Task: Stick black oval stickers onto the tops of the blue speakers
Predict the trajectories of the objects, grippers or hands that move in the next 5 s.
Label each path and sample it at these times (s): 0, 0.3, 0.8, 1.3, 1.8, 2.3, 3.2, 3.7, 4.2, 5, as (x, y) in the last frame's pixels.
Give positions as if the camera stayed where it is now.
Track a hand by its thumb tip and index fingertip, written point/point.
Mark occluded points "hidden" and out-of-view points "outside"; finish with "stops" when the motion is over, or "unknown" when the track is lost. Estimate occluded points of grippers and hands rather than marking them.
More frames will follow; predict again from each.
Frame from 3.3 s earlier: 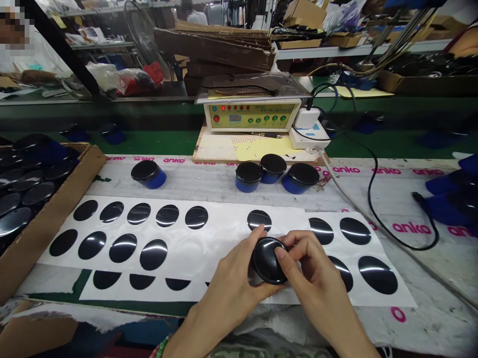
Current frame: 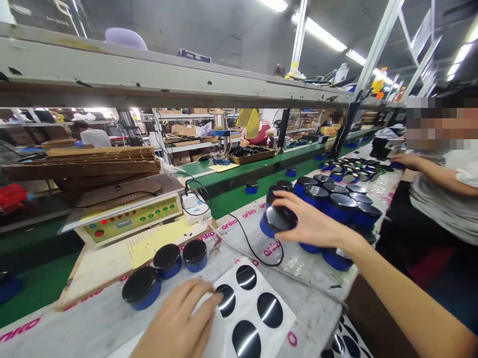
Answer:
blue speaker with black top: (278, 220) (295, 259) (293, 238) hidden hidden hidden hidden hidden hidden hidden
black oval sticker: (165, 339) (165, 339) (165, 339) (165, 339) (165, 339) (162, 351) outside outside outside outside
black charging cable: (245, 235) (240, 225) (231, 219) (233, 228) stops
left hand: (221, 300)/(235, 292) (263, 260)/(260, 254) (241, 243)/(238, 245) outside/(133, 344) outside outside outside outside outside outside
right hand: (275, 234)/(270, 207) (305, 275)/(292, 245) (296, 224)/(296, 209) (239, 271)/(233, 257) outside (163, 352)/outside outside outside outside (191, 286)/(203, 275)

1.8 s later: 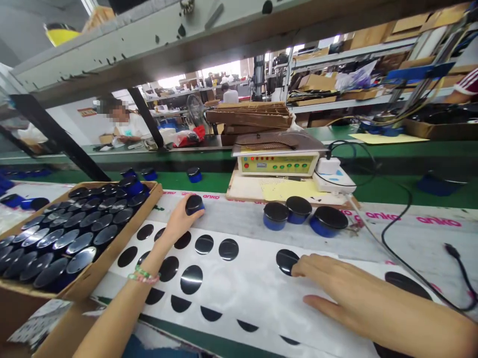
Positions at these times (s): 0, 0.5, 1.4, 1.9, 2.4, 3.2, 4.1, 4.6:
blue speaker with black top: (194, 206) (249, 265) (284, 291) (283, 291) (284, 291) (286, 293) (205, 176) (205, 176)
blue speaker with black top: (328, 221) (328, 221) (328, 221) (328, 221) (328, 221) (328, 221) (325, 255) (279, 274)
black oval sticker: (288, 262) (287, 269) (298, 304) (295, 303) (294, 302) (284, 302) hidden hidden
left hand: (203, 211)/(192, 195) (259, 278)/(245, 246) (305, 331)/(277, 260) (304, 327)/(279, 262) (304, 323)/(279, 262) (281, 312)/(303, 290) (246, 198)/(247, 179) (230, 281)/(214, 241)
right hand: (312, 297)/(298, 284) (301, 272)/(275, 276) (308, 288)/(316, 307) (302, 284)/(313, 306) (302, 286)/(311, 303) (344, 249)/(353, 248) (319, 252)/(309, 244) (256, 276)/(260, 269)

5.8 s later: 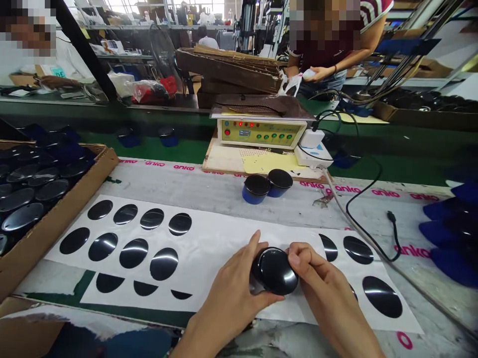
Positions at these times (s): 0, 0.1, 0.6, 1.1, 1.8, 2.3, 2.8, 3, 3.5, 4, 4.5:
blue speaker with black top: (270, 271) (270, 272) (272, 270) (273, 270) (279, 271) (216, 182) (174, 148) (158, 135) stops
blue speaker with black top: (255, 188) (255, 188) (255, 188) (255, 188) (255, 188) (255, 188) (239, 193) (234, 196) (121, 226) (151, 234) (248, 263)
black oval sticker: (277, 271) (277, 271) (275, 270) (276, 269) (278, 268) (216, 179) hidden hidden hidden hidden hidden
black oval sticker: (164, 264) (164, 264) (164, 264) (164, 264) (164, 264) (164, 264) (164, 264) (164, 264) (154, 267) (214, 290) (263, 269)
left hand: (276, 301)/(260, 231) (277, 301)/(260, 231) (280, 297)/(263, 231) (278, 294)/(265, 233) (279, 290)/(274, 237) (222, 195)/(227, 171) (192, 135)/(187, 123) (201, 180)/(202, 151) (113, 219)/(124, 215) (169, 240)/(149, 218) (255, 285)/(245, 241)
right hand: (291, 255)/(299, 274) (291, 256)/(297, 275) (286, 257)/(296, 275) (285, 255)/(294, 271) (285, 255)/(311, 277) (267, 201)/(271, 183) (239, 200)/(226, 196) (225, 198)/(213, 195) (158, 285)/(151, 260) (222, 284)/(204, 282) (273, 252)/(276, 265)

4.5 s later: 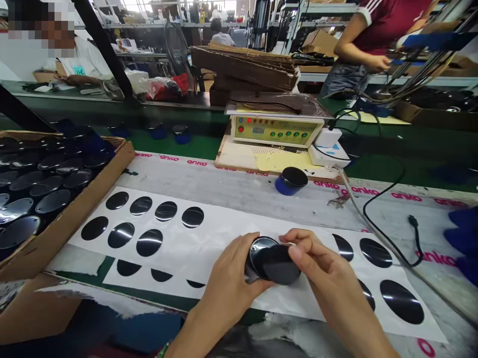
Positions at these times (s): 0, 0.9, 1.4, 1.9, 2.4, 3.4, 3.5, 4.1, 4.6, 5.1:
blue speaker with black top: (262, 258) (262, 257) (263, 256) (273, 254) (309, 300) (268, 93) stops
blue speaker with black top: (291, 181) (291, 181) (291, 181) (291, 181) (291, 181) (291, 181) (291, 181) (257, 172) (264, 170) (264, 170)
blue speaker with black top: (361, 157) (361, 157) (361, 157) (361, 157) (361, 157) (359, 150) (360, 151) (334, 219) (365, 221) (395, 233)
black oval sticker: (279, 264) (267, 258) (267, 258) (268, 259) (277, 283) hidden hidden hidden hidden hidden
black charging cable: (375, 197) (375, 197) (375, 197) (375, 197) (375, 197) (375, 197) (375, 197) (375, 197) (414, 215) outside
left hand: (269, 279)/(259, 236) (275, 276)/(261, 236) (273, 275)/(261, 237) (272, 278)/(261, 236) (267, 305)/(306, 276) (277, 167)/(282, 152) (295, 183)/(305, 165) (265, 177)/(265, 158) (424, 237)/(383, 192) outside/(409, 194)
right hand: (291, 247)/(293, 261) (275, 243)/(282, 255) (276, 243)/(283, 256) (275, 239)/(288, 257) (305, 200)/(312, 197) (363, 140)/(365, 134) (363, 140)/(366, 135) (391, 209)/(378, 195) outside/(475, 221) outside

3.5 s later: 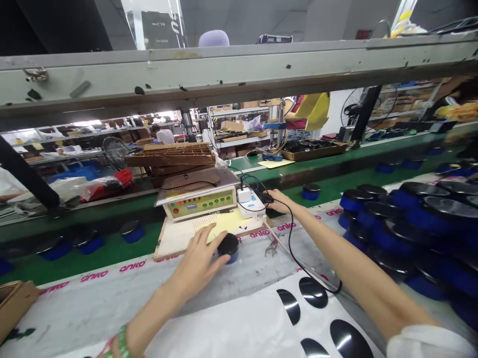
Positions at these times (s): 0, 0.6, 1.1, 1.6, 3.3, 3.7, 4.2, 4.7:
blue speaker with black top: (228, 249) (190, 257) stops
blue speaker with black top: (267, 200) (266, 276) (272, 277) (270, 295) (213, 254) stops
blue speaker with black top: (311, 191) (311, 191) (311, 191) (311, 191) (297, 196) (266, 249) (232, 298) (254, 314)
black charging cable: (291, 232) (291, 232) (302, 252) (339, 245) (271, 175) (265, 200) (302, 230) (313, 236)
left hand: (224, 255)/(227, 233) (199, 259)/(197, 237) (287, 289)/(271, 244) (298, 326)/(266, 254) (217, 256)/(216, 239) (273, 250)/(257, 212) (212, 263)/(235, 252) outside/(251, 258)
right hand: (262, 194)/(263, 189) (291, 250)/(284, 238) (322, 257)/(315, 250) (332, 319)/(317, 314) (292, 186)/(298, 184) (276, 220)/(301, 222) (283, 303)/(288, 331) (302, 315)/(285, 321)

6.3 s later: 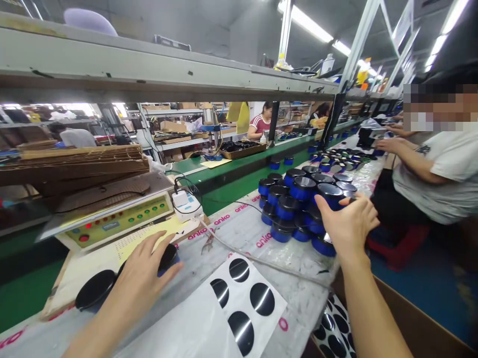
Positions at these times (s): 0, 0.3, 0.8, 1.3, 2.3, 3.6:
blue speaker with black top: (330, 197) (303, 213) (146, 326) (140, 337) (157, 326) (98, 319)
black charging cable: (243, 203) (242, 208) (195, 246) (206, 241) (211, 237) (194, 233)
left hand: (180, 259)/(174, 237) (193, 274)/(200, 252) (145, 296)/(178, 269) (122, 304)/(165, 271) (185, 340)/(190, 323) (172, 266)/(210, 265)
right hand: (318, 196)/(336, 202) (302, 212)/(326, 219) (218, 274)/(214, 299) (191, 323)/(199, 340) (206, 322)/(198, 326) (214, 283)/(228, 277)

